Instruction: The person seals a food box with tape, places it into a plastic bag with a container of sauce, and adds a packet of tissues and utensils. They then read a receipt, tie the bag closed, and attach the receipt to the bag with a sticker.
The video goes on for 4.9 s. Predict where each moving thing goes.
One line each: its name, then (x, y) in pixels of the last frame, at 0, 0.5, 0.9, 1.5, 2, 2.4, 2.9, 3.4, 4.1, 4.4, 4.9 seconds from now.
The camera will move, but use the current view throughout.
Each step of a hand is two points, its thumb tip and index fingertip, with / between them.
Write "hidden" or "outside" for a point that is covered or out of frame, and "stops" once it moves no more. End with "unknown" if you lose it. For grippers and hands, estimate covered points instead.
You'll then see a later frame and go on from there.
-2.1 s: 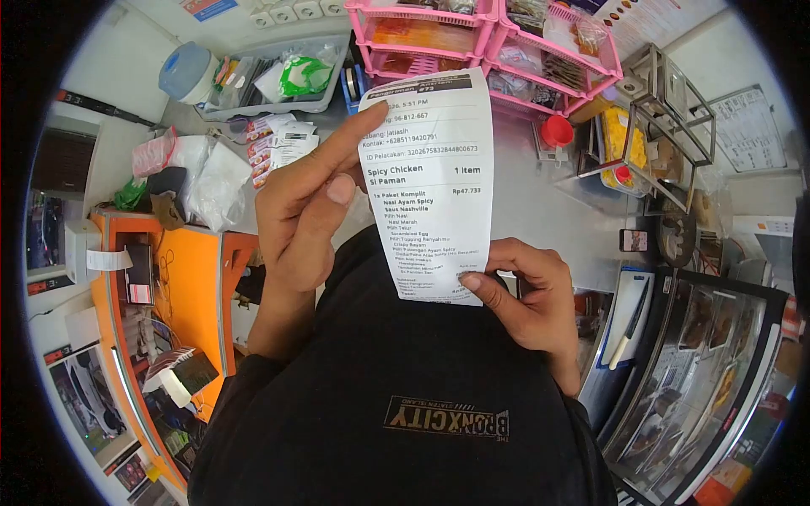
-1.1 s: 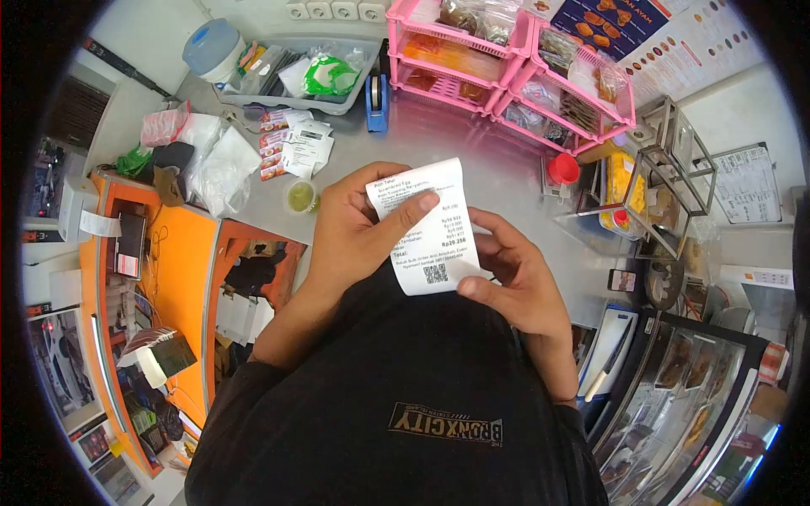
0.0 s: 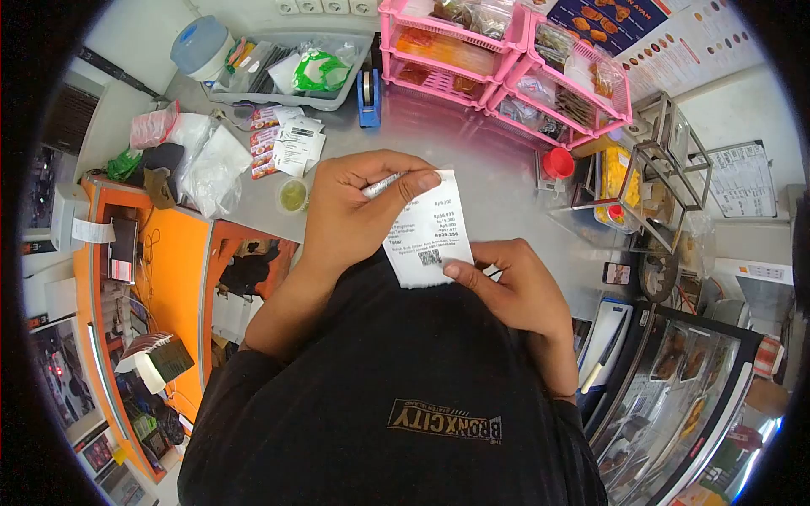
long white order receipt: (427, 230) (473, 122) (386, 192) hidden hidden hidden hidden hidden hidden hidden hidden
clear plastic bag: hidden (422, 187) (386, 209) (401, 181) (399, 185) (399, 192) (402, 184) (403, 190) (400, 197) stops
bunch of wrapped black utensils: hidden hidden hidden hidden hidden hidden hidden hidden (263, 72) (258, 64) (404, 144)
left hand: (431, 175)/(430, 171) (407, 188)/(375, 143) (354, 157)/(335, 133) (363, 157)/(350, 128) (364, 165)/(351, 139) (361, 170)/(350, 143) (356, 168)/(344, 139) (273, 84)/(272, 79) (256, 83)/(244, 86) (230, 89)/(233, 94) (349, 178)/(353, 193)
right hand: (448, 259)/(447, 257) (482, 154)/(475, 147) (413, 194)/(405, 185) (404, 177)/(406, 175) (399, 177)/(403, 168) (391, 171)/(392, 162) (386, 189)/(388, 169) (400, 177)/(397, 165) (512, 318)/(510, 319) (553, 232)/(552, 225) (372, 183)/(390, 121)

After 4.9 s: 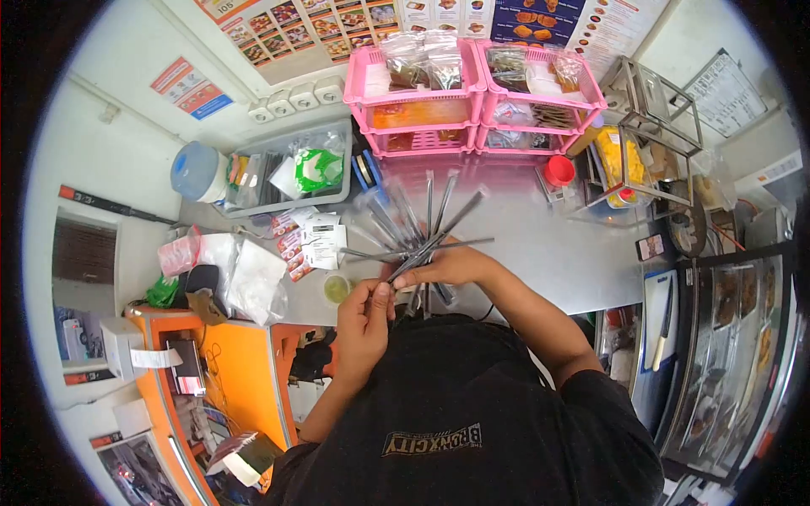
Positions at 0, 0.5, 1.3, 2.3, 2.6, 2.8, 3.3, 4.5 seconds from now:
clear plastic bag: (430, 262) (430, 262) (430, 262) (421, 276) (425, 272) (423, 268) (430, 266) (428, 283)
bunch of wrapped black utensils: (415, 234) (510, 183) (231, 188) hidden hidden hidden hidden hidden
single wrapped black utensil: (437, 237) (352, 277) (243, 278) (431, 277) (425, 272) (421, 269) hidden hidden
left hand: (382, 283)/(389, 291) (338, 327)/(352, 337) (238, 314)/(248, 320) (389, 275)/(383, 266) (384, 279)/(377, 272) (383, 279)/(376, 273) (395, 282)/(386, 273) (391, 290)/(386, 281)
right hand: (401, 278)/(397, 216) (490, 192)/(493, 190) (248, 178)/(266, 177) (451, 286)/(450, 282) (450, 297)/(451, 296) (431, 288)/(425, 282) (434, 284)/(429, 276) (451, 289)/(451, 287)

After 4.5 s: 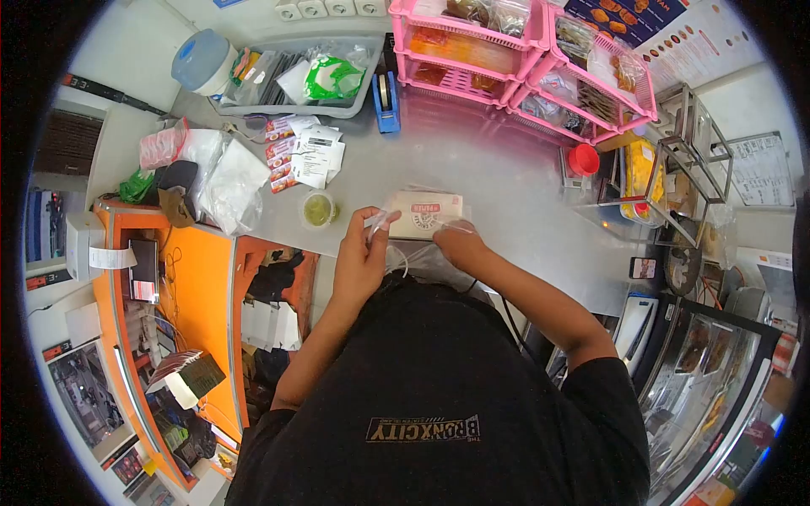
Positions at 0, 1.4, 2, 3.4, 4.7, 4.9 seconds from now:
clear plastic bag: (421, 228) (425, 229) (413, 211) (427, 219) (446, 209) (449, 209)
plastic cup of green sauce: (318, 210) (484, 213) (419, 208) (401, 204) (453, 209) (453, 209)
left hand: (385, 223)/(381, 212) (408, 236)/(375, 172) (389, 200)/(379, 170) (382, 205)/(373, 173) (404, 187)/(395, 169) (420, 185)/(410, 164)
right hand: (443, 241)/(444, 239) (467, 229)/(485, 183) (415, 225)/(423, 191) (401, 224)/(411, 203) (502, 256)/(497, 242) (506, 224)/(501, 218)

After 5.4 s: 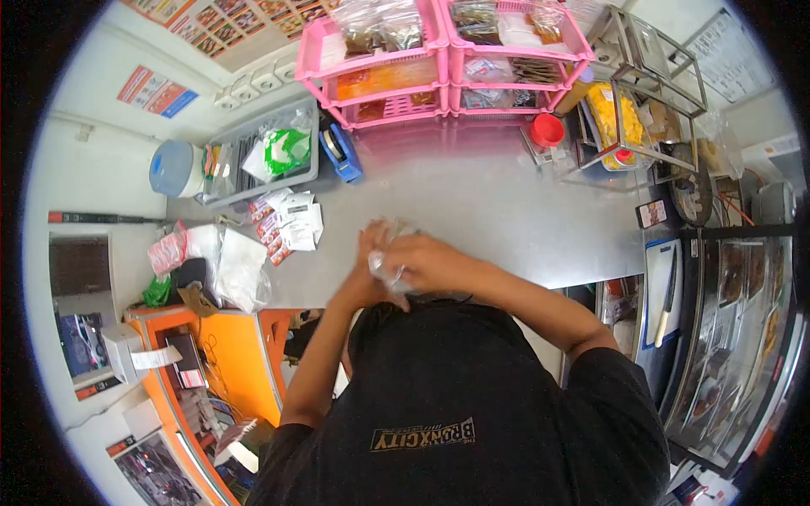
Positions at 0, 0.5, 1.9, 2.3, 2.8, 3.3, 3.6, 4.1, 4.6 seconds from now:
clear plastic bag: (390, 250) (406, 260) (237, 426) (245, 423) (230, 393) (231, 384) (226, 385) (227, 388) (226, 392)
cream and red food box: (389, 252) (424, 242) (270, 409) (268, 413) (242, 379) (247, 375) stops
plastic cup of green sauce: hidden hidden (253, 402) (250, 410) (233, 383) (232, 378) (234, 380) (234, 380) hidden
left hand: (404, 279)/(386, 221) (401, 247)/(407, 245) (214, 431)/(212, 435) (210, 414)/(219, 424) (221, 382)/(227, 394) (227, 391)/(223, 391) (228, 388)/(216, 393) (227, 395)/(221, 392) (228, 395)/(220, 393)
right hand: (398, 271)/(392, 266) (423, 283)/(405, 264) (227, 341)/(236, 357) (260, 409)/(253, 397) (232, 327)/(232, 325) (200, 197)/(200, 194) (188, 192)/(190, 188) (190, 351)/(188, 350) (206, 378)/(205, 374)

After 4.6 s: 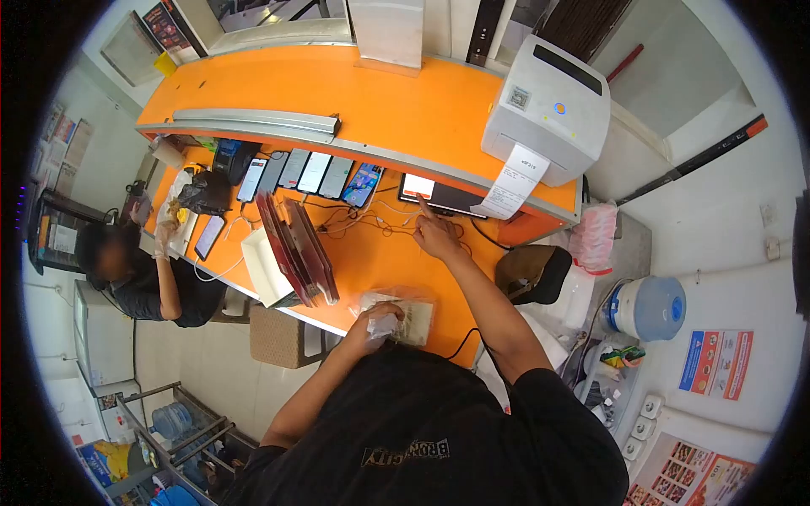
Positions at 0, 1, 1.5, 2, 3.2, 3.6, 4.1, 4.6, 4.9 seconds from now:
clear plastic bag: (396, 319) (393, 319) (394, 321) (396, 319) (387, 303) (393, 301) stops
right hand: (418, 229)/(425, 227) (411, 317)/(411, 309) (412, 309)/(409, 300) (410, 308)/(409, 302) (406, 318)/(403, 316) (407, 324)/(406, 320) (406, 321)/(405, 317) stops

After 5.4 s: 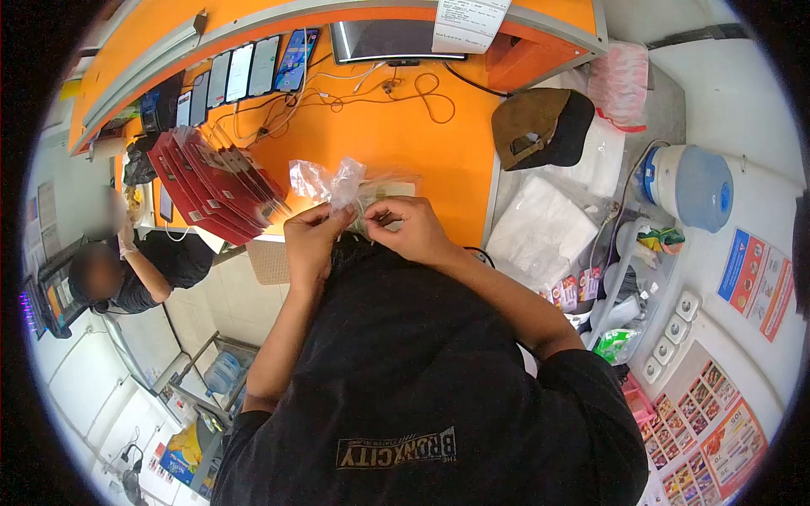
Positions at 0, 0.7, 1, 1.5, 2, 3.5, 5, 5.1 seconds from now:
clear plastic bag: (348, 194) (354, 194) (353, 191) (352, 190) (351, 191) (353, 213) (350, 255) (350, 255)
white printed order sticker: (470, 23) (470, 23) (470, 23) (470, 23) (470, 23) (470, 23) outside outside
left hand: (347, 206)/(348, 204) (349, 213)/(350, 209) (348, 213)/(350, 211) (345, 207)/(347, 204) (346, 207)/(348, 200) (353, 211)/(348, 204) outside outside
right hand: (370, 222)/(369, 213) (367, 221)/(368, 211) (366, 219)/(366, 208) (369, 217)/(369, 208) (371, 219)/(369, 208) (364, 219)/(368, 205) outside outside

